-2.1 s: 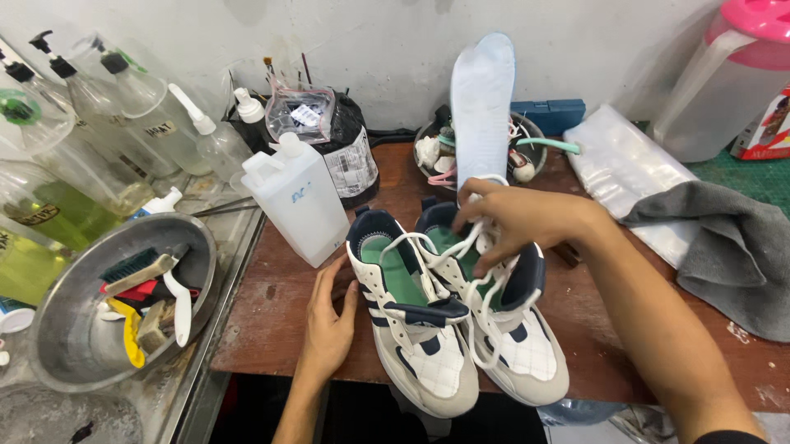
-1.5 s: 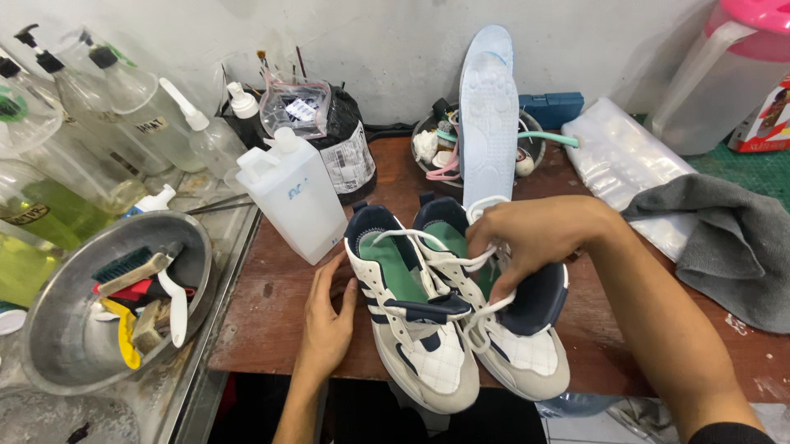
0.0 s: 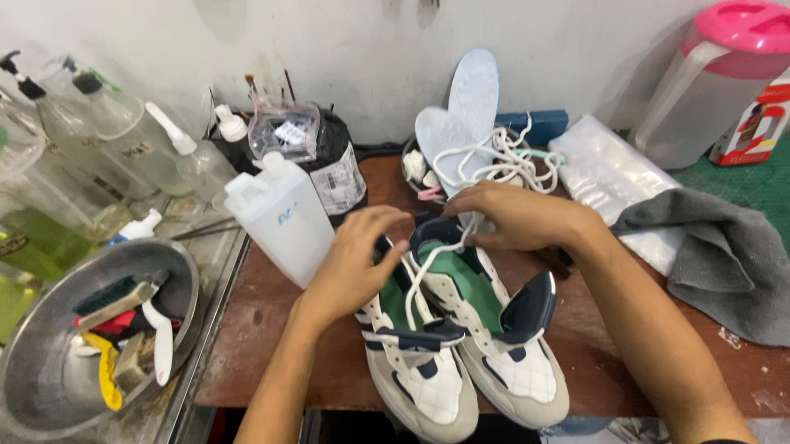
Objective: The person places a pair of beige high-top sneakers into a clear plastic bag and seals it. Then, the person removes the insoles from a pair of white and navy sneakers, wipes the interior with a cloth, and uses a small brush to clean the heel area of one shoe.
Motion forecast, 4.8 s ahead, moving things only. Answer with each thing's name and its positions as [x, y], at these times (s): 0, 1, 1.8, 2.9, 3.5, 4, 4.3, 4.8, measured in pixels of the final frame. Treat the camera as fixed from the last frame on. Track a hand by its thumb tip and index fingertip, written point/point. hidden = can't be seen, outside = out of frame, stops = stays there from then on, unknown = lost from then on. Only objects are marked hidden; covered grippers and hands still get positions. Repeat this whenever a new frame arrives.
white and navy sneaker: [413, 345] [404, 327] [393, 311] [385, 319] [383, 324] [383, 322] [384, 321] [374, 322]
white and navy sneaker: [496, 327] [496, 327] [483, 300] stops
bunch of white shoelaces: [506, 163] [489, 144] [515, 161] [509, 167] [509, 174] [504, 150] [496, 160] [506, 186]
left hand: [405, 252]/[407, 220] [440, 221]/[440, 205] [391, 223]/[403, 211] [387, 229]/[399, 212] [386, 231]/[403, 206] [385, 226]/[404, 198] [389, 225]/[401, 196] [364, 206]/[361, 183]
right hand: [469, 246]/[452, 224] [515, 183]/[487, 156] [445, 212]/[436, 188] [444, 216]/[435, 188] [484, 172]/[480, 153] [504, 209]/[503, 176] [492, 200]/[489, 160] [450, 325]/[427, 282]

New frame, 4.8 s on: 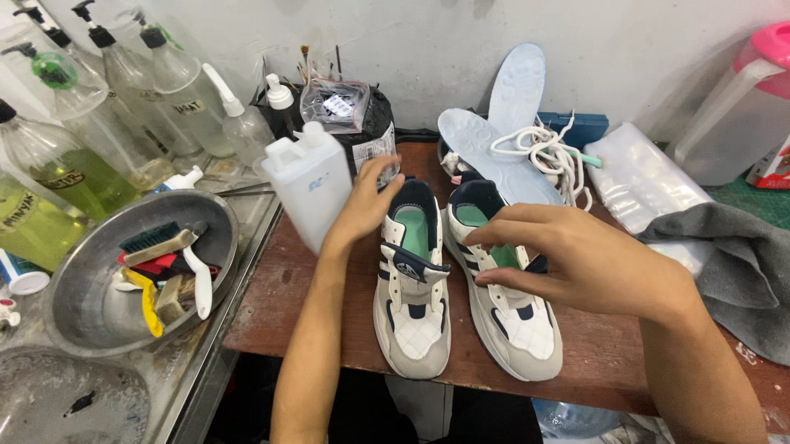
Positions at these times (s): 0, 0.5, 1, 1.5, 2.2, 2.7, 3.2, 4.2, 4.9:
white and navy sneaker: [412, 281] [415, 285] [410, 286] [389, 285] [385, 286] [396, 283] [407, 290] [434, 299] [399, 284]
white and navy sneaker: [504, 290] [503, 284] [500, 286] [505, 294] [676, 217] [655, 220] [663, 221] stops
grey cloth: [738, 265] [738, 265] [738, 265] [738, 265] [738, 265] [738, 265] [738, 265] outside [587, 358]
white plastic jug: [309, 187] [273, 201] stops
left hand: [402, 183]/[399, 161] [409, 212]/[408, 184] [384, 206]/[394, 187] [386, 201]/[392, 191] [371, 198]/[386, 184] [374, 204]/[395, 187] [402, 211]/[415, 195] [479, 258]/[442, 244] [425, 238]/[413, 220]
right hand: [485, 291]/[466, 250] [495, 221]/[498, 223] [492, 229]/[511, 233] [508, 230]/[516, 233] [709, 149]/[718, 153] [675, 154]/[673, 163] [757, 115]/[730, 119] outside [533, 393]/[512, 319]

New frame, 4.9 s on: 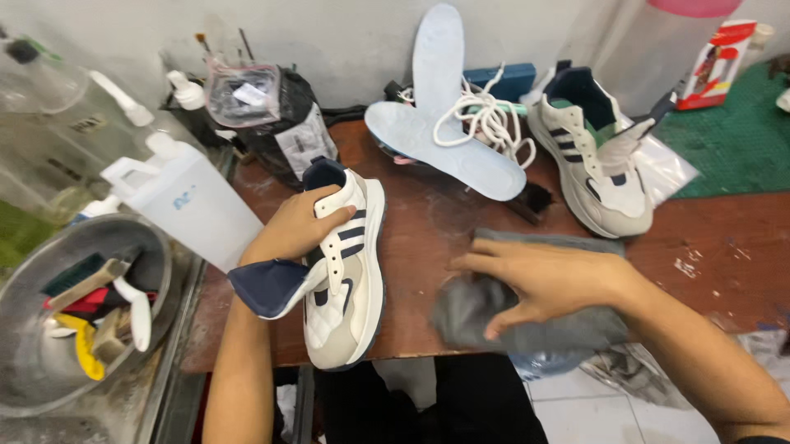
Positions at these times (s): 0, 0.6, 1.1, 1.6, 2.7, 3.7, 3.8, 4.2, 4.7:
grey cloth: [531, 302] [528, 283] [534, 273] [532, 268] stops
left hand: [360, 216]/[349, 201] [332, 224]/[326, 233] [376, 226]/[364, 223] [239, 93]/[238, 72] [425, 183]/[418, 176] [387, 70]/[365, 46] [386, 86]/[373, 61] [274, 89]/[262, 61] [269, 89]/[264, 107]
right hand: [486, 346]/[459, 280] [449, 250]/[447, 231] [428, 261]/[419, 229] [432, 257]/[424, 225] [439, 240]/[433, 205] [450, 221]/[443, 205] [449, 221]/[444, 206] [443, 227]/[438, 215] [442, 229]/[438, 222]

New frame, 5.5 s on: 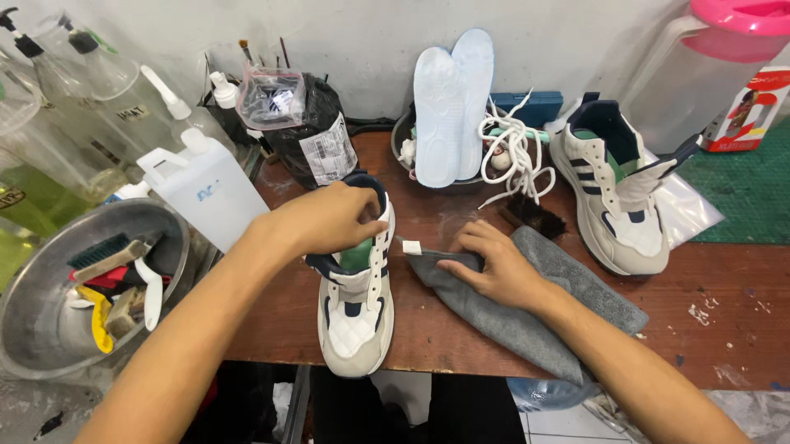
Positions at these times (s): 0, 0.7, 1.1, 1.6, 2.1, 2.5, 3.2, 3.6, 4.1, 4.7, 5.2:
light blue insole: [437, 117] [437, 117] [437, 117] [437, 117] [437, 117] [437, 117] [437, 117] [437, 117] [437, 117] [439, 119] [504, 126]
bunch of white shoelaces: [517, 152] [517, 152] [517, 152] [517, 152] [517, 152] [517, 152] [517, 152] [517, 152] [542, 164] [542, 186] [387, 193]
grey cloth: [531, 302] [520, 296] [524, 306] [519, 312] [519, 312] [522, 292] [532, 298] [527, 325] stops
left hand: [379, 231]/[373, 226] [216, 200]/[119, 159] [220, 184]/[99, 150] [365, 257]/[339, 230] [324, 281]/[343, 290] [345, 204]/[328, 169] [257, 174]/[195, 133] [458, 207]/[475, 203] [501, 240]/[500, 237] [431, 161]/[405, 142] [456, 170]/[453, 157]
right hand: [443, 269]/[453, 265] [468, 240]/[456, 228] [459, 246]/[466, 246] [497, 209]/[514, 172] [439, 277]/[442, 236] [472, 252]/[476, 225] [483, 216]/[466, 243] [486, 221]/[486, 212] [499, 220]/[496, 204] [521, 224]/[507, 203] [508, 205]/[525, 171]

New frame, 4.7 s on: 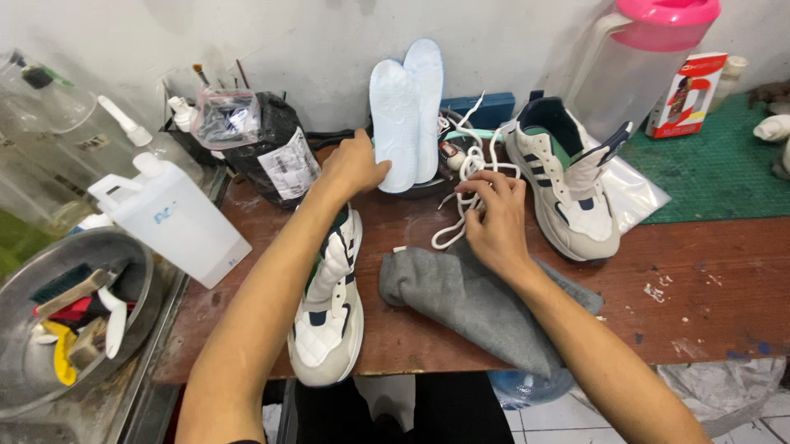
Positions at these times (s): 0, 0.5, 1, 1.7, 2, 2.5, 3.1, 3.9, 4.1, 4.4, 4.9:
light blue insole: [394, 126] [447, 127] [443, 169] [417, 235] [408, 233] [355, 258] [309, 278] [348, 274] [348, 273] [323, 274] [315, 249]
bunch of white shoelaces: [475, 179] [460, 175] stops
left hand: [388, 167]/[363, 150] [405, 172]/[402, 161] [313, 226]/[286, 213] [324, 254]/[360, 250] [327, 232]/[347, 219] [308, 262]/[332, 241] [316, 256]/[338, 236] [318, 260]/[337, 246] [323, 263]/[339, 245] [318, 265]/[337, 246] [291, 232]/[313, 217]
right hand: [476, 219]/[459, 200] [457, 202]/[471, 168] [469, 208]/[478, 166] [451, 278]/[437, 201] [467, 249]/[428, 193] [398, 288]/[346, 227] [330, 302]/[335, 291] [402, 285]/[403, 282] [403, 273]/[408, 280] [334, 267]/[376, 285] [349, 233]/[341, 241]

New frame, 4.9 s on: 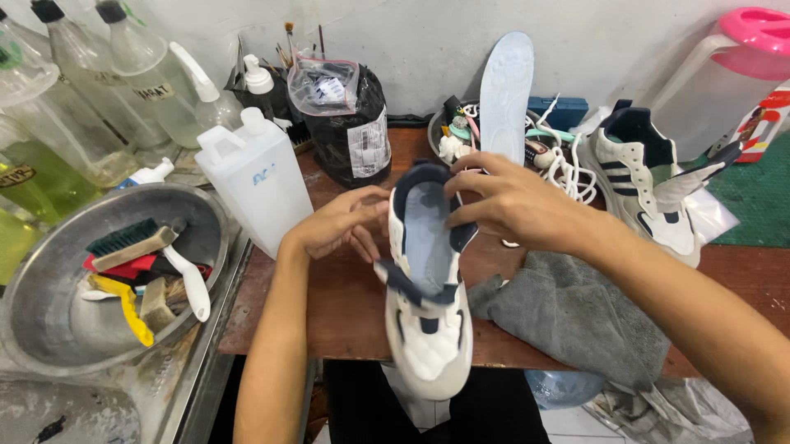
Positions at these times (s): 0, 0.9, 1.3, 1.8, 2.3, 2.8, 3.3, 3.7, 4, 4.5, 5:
white and navy sneaker: [427, 281] [431, 276] [414, 266] [432, 273] stops
light blue insole: [426, 234] [427, 222] [414, 213] [426, 219] stops
grey cloth: [578, 311] [585, 302] [569, 311] [561, 315] [571, 309] [572, 294] [559, 270] [549, 284] [547, 283] stops
white plastic jug: [257, 183] [257, 183] [257, 183] [257, 183] [257, 183] [271, 188] [403, 164] [423, 166] [422, 159] [419, 166] [309, 166]
left hand: [388, 215]/[398, 202] [392, 217]/[403, 227] [375, 207]/[391, 214] [360, 196]/[378, 198] [285, 229]/[306, 224] [291, 173]/[224, 156] [441, 191]/[447, 123] [478, 192]/[524, 139] [475, 176]/[525, 140] [472, 197]/[492, 127] [344, 152]/[278, 110]
right hand: [467, 221]/[454, 229] [547, 256]/[544, 259] [550, 290]/[539, 229] [554, 291]/[552, 270] [460, 243]/[477, 251] [511, 196]/[508, 210] [544, 172]/[536, 173] [541, 177]/[532, 172] [538, 181]/[528, 170] [546, 182]/[527, 171] [543, 184]/[532, 178]

